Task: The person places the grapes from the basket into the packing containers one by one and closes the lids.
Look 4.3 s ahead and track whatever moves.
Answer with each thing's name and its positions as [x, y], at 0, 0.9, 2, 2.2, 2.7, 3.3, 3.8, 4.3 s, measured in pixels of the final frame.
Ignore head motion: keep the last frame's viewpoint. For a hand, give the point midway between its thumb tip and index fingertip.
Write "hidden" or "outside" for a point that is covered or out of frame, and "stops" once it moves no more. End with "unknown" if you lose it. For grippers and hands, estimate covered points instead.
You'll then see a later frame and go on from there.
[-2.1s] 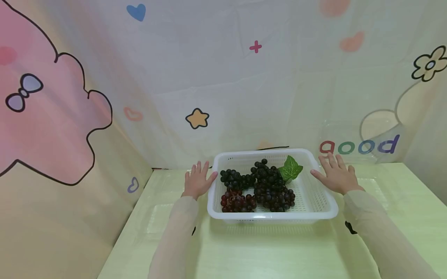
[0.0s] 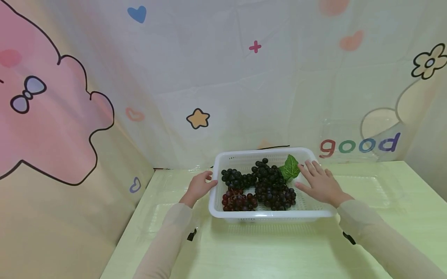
right hand: [295, 172] [286, 177] [275, 182] [274, 183] [271, 185] [268, 187] stops

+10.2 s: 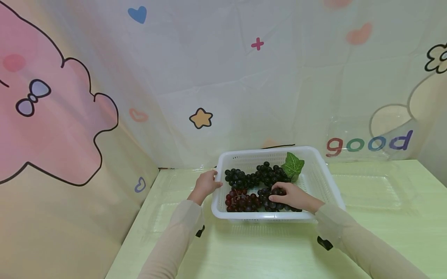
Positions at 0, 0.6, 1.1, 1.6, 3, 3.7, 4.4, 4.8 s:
dark purple grape bunch: [277, 199] [277, 198] [278, 196] [277, 195] [282, 180] [290, 172] [306, 165] [316, 161]
right hand: [269, 191] [269, 189] [271, 187] [271, 184] [277, 170] [285, 164] [298, 155] [310, 152]

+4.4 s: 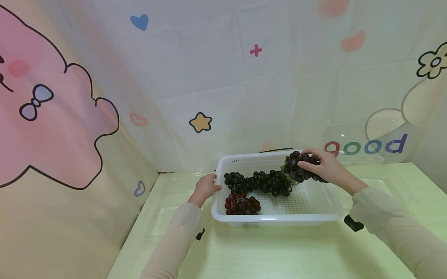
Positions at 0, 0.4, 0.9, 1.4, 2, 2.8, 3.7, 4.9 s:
dark purple grape bunch: [304, 167] [314, 164] [327, 163] [339, 164] [346, 167] [346, 169] [344, 174] [344, 179]
right hand: [297, 158] [308, 155] [320, 154] [333, 154] [339, 157] [337, 161] [337, 165] [336, 172]

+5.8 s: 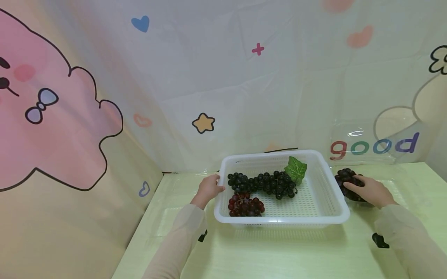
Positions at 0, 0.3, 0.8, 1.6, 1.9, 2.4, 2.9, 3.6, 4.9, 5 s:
right hand: [343, 177] [346, 177] [348, 177] [340, 165] [334, 162] [325, 160] [318, 166] [321, 173] [324, 180] [324, 180]

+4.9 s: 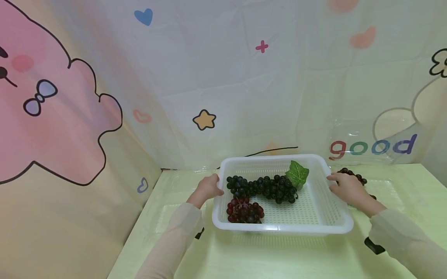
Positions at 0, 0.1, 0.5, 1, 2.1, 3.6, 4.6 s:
right hand: [323, 179] [323, 179] [324, 181] [325, 184] [303, 172] [270, 171] [270, 178]

